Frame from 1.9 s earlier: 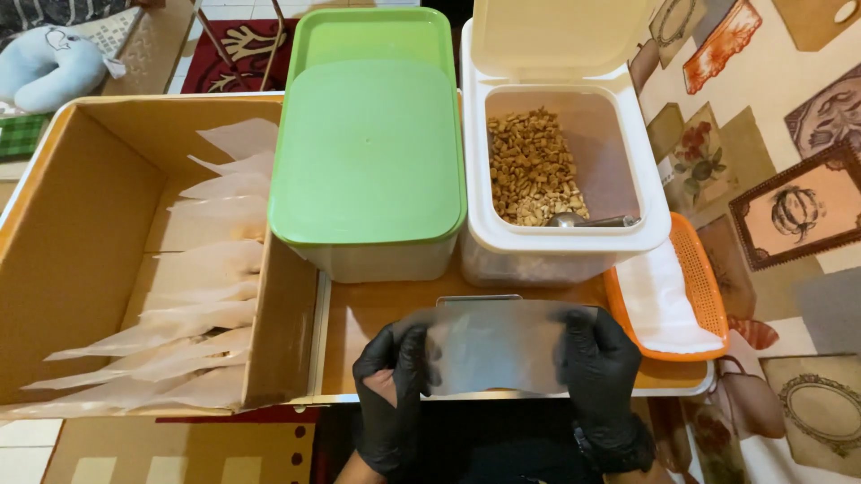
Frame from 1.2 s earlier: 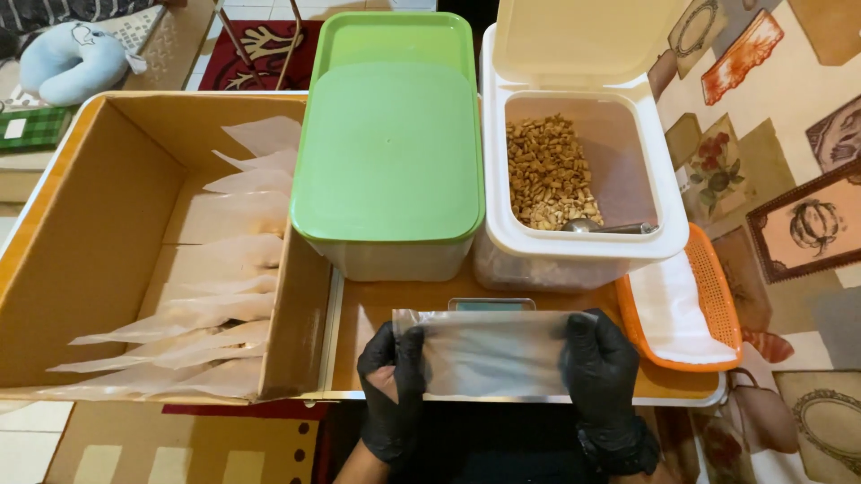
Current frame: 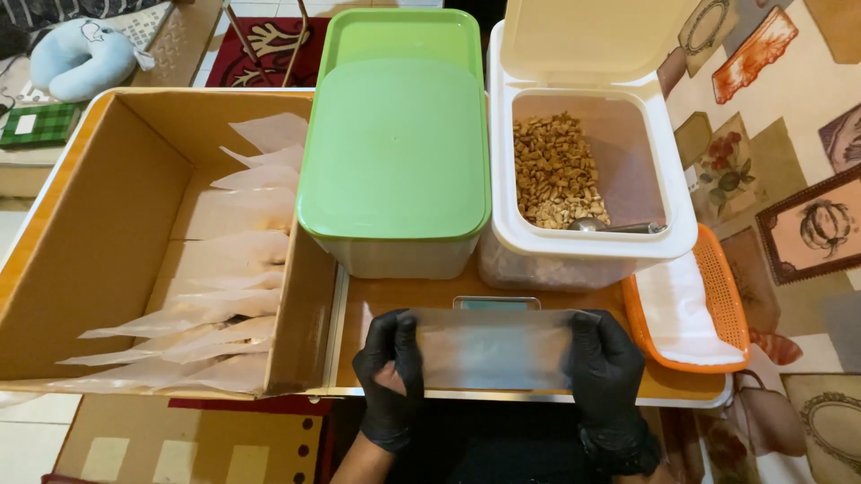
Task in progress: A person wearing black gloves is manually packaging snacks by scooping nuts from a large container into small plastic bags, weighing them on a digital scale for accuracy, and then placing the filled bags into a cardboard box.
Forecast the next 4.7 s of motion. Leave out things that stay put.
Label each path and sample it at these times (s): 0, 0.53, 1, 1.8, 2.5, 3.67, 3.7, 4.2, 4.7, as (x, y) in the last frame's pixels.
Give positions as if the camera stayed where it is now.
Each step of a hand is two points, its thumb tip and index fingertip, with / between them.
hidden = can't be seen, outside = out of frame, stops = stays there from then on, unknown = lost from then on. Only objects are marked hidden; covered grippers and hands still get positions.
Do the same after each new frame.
small clear plastic bag: (494, 350) (490, 342) (511, 350) (504, 350) (513, 364) (498, 335) (495, 338) (498, 319) (488, 316)
left hand: (407, 323)/(416, 321) (396, 318)/(408, 316) (473, 347)/(487, 329) (485, 356)/(496, 337) (494, 369)/(511, 344) (506, 372)/(489, 312) (509, 370)/(491, 316) (474, 355)/(455, 320) (455, 351)/(454, 343)
right hand: (578, 320)/(565, 324) (578, 315)/(571, 318) (518, 364)/(515, 320) (524, 352)/(513, 324) (529, 361)/(501, 330) (538, 330)/(529, 309) (533, 332)/(526, 308) (540, 340)/(538, 309) (519, 341)/(533, 292)

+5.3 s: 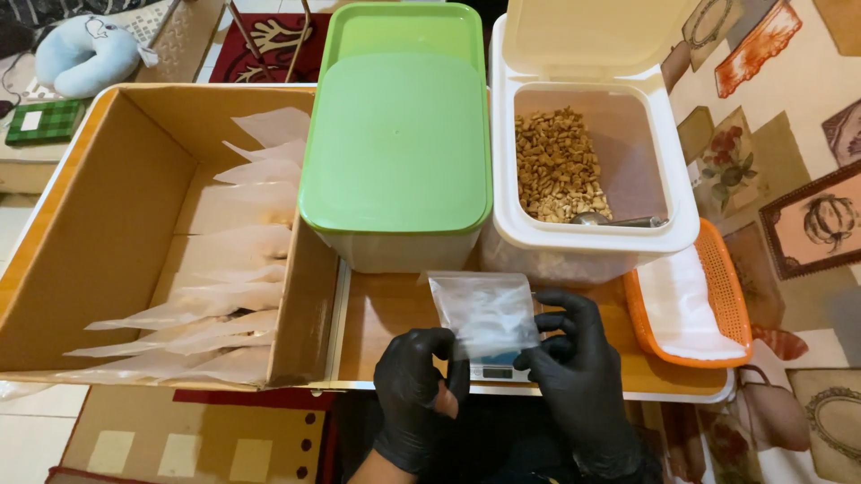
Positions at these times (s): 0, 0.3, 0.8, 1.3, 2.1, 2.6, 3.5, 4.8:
small clear plastic bag: (484, 313) (492, 314) (480, 317) (488, 364) (495, 322) (517, 327) (492, 404) (483, 299)
left hand: (457, 343)/(451, 339) (456, 334)/(448, 338) (482, 357)/(481, 351) (468, 393)/(478, 386) (488, 350)/(485, 333) (482, 337)/(484, 331) (480, 348)/(482, 353) (476, 363)/(486, 336)
right hand: (520, 338)/(541, 300) (528, 353)/(546, 334) (526, 334)/(529, 324) (538, 366)/(531, 363) (535, 328)/(547, 357) (530, 352)/(539, 297) (520, 366)/(515, 365) (558, 337)/(531, 316)

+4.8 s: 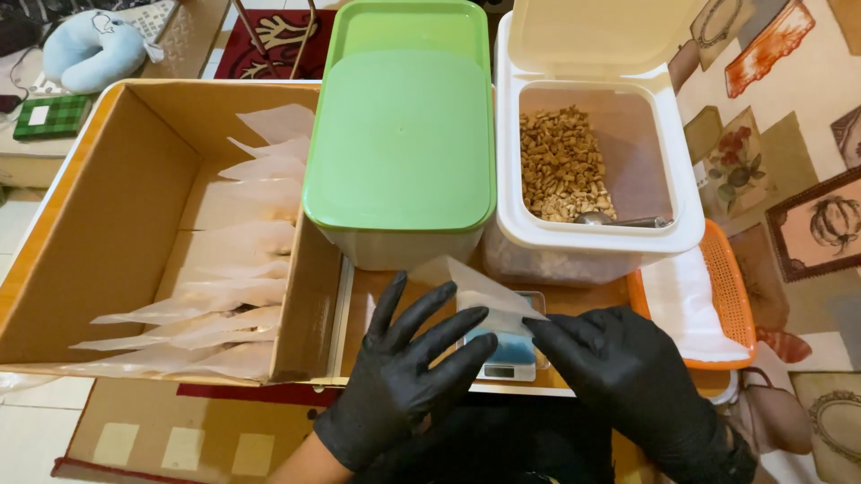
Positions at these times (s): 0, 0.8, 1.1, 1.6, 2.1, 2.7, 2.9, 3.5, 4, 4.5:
small clear plastic bag: (484, 301) (469, 309) (484, 314) (486, 322) (488, 320) (488, 309) (487, 311) (491, 323) stops
left hand: (477, 365)/(487, 339) (450, 341)/(446, 339) (460, 353)/(459, 348) (442, 348)/(445, 331) (445, 349)/(444, 350) (453, 339)/(450, 322) (446, 342)/(445, 339) (454, 339)/(437, 331) (449, 334)/(443, 329) (448, 345)/(446, 354)
right hand: (559, 339)/(533, 319) (517, 362)/(528, 333) (502, 349)/(509, 328) (525, 336)/(527, 320) (530, 338)/(542, 351) (531, 335)/(542, 318) (528, 342)/(541, 336) (530, 341)/(543, 327) (523, 339)/(538, 328) (537, 337)/(548, 345)

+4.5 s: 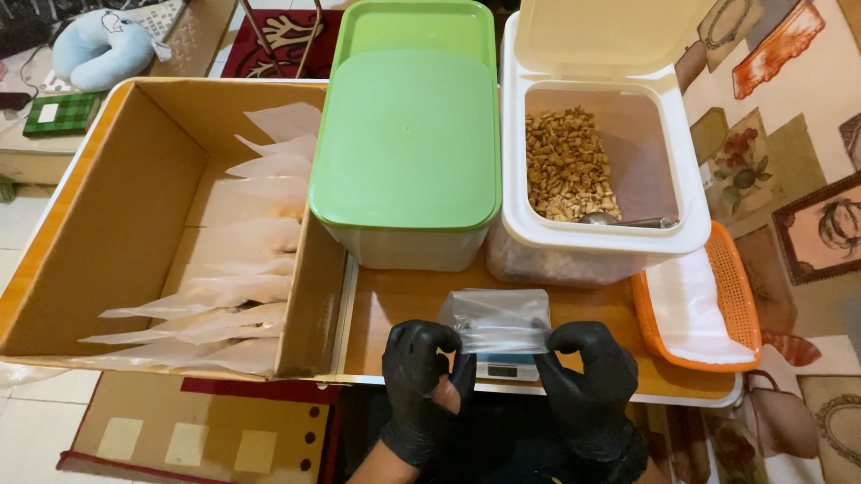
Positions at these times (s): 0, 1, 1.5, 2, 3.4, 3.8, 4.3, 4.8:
small clear plastic bag: (499, 321) (506, 320) (518, 323) (502, 341) hidden (516, 343) (516, 329) (534, 325)
metal scoop: (605, 219) (605, 219) (605, 219) (605, 219) (605, 219) (605, 219) (599, 217) (587, 211)
left hand: (454, 344)/(453, 352) (461, 318)/(464, 313) (475, 323)/(475, 318) (481, 337)/(470, 327) (498, 352)/(465, 289) (531, 393)/(491, 278) (530, 373)/(510, 293) (538, 358)/(525, 283)
right hand: (543, 337)/(554, 345) (544, 362)/(511, 338) (526, 391)/(506, 353) (536, 397)/(515, 381) unknown

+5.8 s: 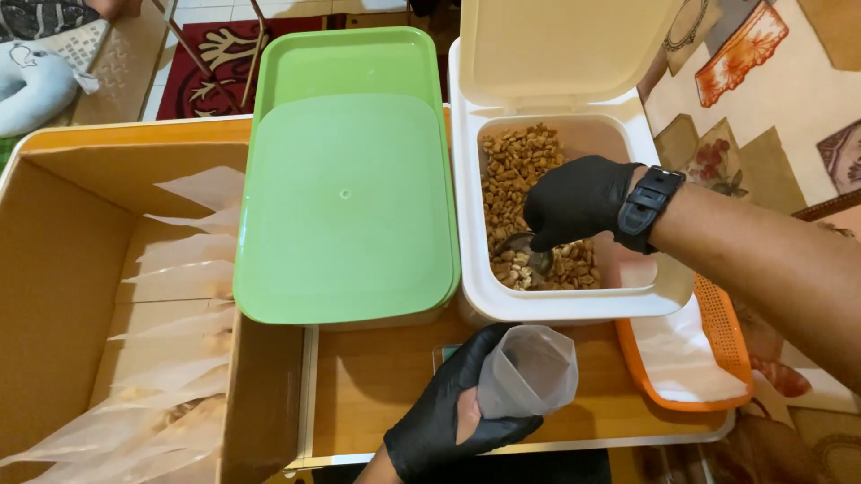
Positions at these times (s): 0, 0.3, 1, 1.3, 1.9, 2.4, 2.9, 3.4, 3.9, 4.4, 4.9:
small clear plastic bag: (526, 374) (526, 371) (500, 386) (496, 395) (502, 415) (487, 439) (454, 456) (452, 443) (452, 419) (449, 382) (449, 377)
metal scoop: (523, 257) (511, 260) (526, 239) (541, 226) (541, 300) (509, 359) (478, 311) (484, 367) (512, 362) (531, 391) (525, 358)
left hand: (544, 408)/(528, 324) (543, 409)/(525, 325) (522, 433)/(523, 355) (505, 441)/(521, 392) (498, 455)/(535, 397) (467, 446)/(534, 408) (414, 433)/(515, 414) (357, 383)/(466, 396) (388, 383)/(461, 367) (421, 407)/(430, 362) (391, 386)/(429, 357)
right hand: (533, 246)/(561, 236) (512, 251)/(520, 249) (528, 205)/(532, 206) (549, 184)/(553, 192) (541, 249)/(543, 248) (566, 318)/(563, 332) (531, 377)/(494, 329) (486, 413)/(502, 421) (507, 398)/(516, 396) (520, 409)/(526, 418) (540, 407)/(511, 359)

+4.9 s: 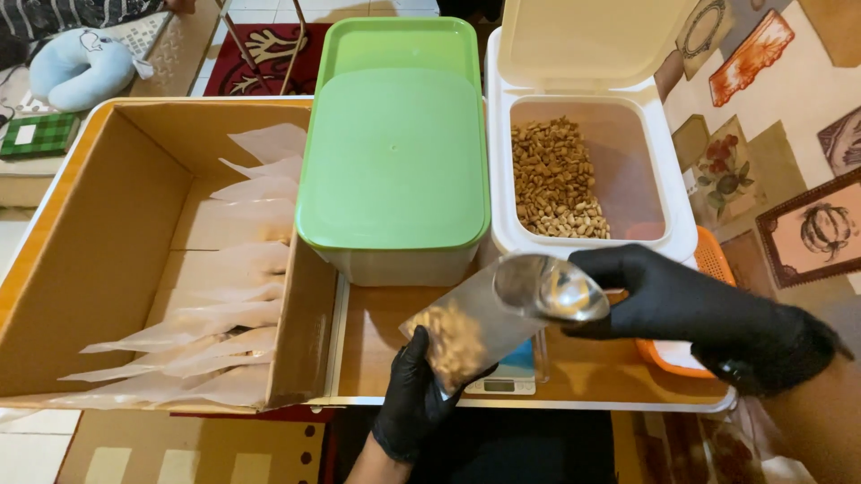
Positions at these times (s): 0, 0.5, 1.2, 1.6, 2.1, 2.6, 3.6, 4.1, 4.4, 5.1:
small clear plastic bag: (474, 327) (486, 331) (534, 339) (540, 334) (541, 330) (515, 344) (473, 328) (490, 330) (484, 329) (462, 331)
metal scoop: (550, 289) (592, 152) (531, 201) (527, 217) (539, 229) (542, 220) (575, 226) (557, 282) (562, 267) (601, 231)
left hand: (422, 327)/(455, 311) (425, 324)/(454, 313) (460, 317)/(493, 292) (468, 313)/(496, 283) (462, 310)/(498, 286) (470, 350)/(480, 328) (412, 331)/(443, 325) (430, 327)/(462, 297) (429, 330)/(463, 301) (408, 334)/(443, 309)
right hand: (562, 330)/(537, 294) (627, 149)/(649, 168) (534, 213)/(564, 199) (538, 217)/(558, 212) (548, 218)/(574, 222) (561, 203)/(560, 204) (589, 189)/(606, 205) (570, 259)/(636, 280) (611, 224)/(661, 254) (645, 229)/(630, 227)

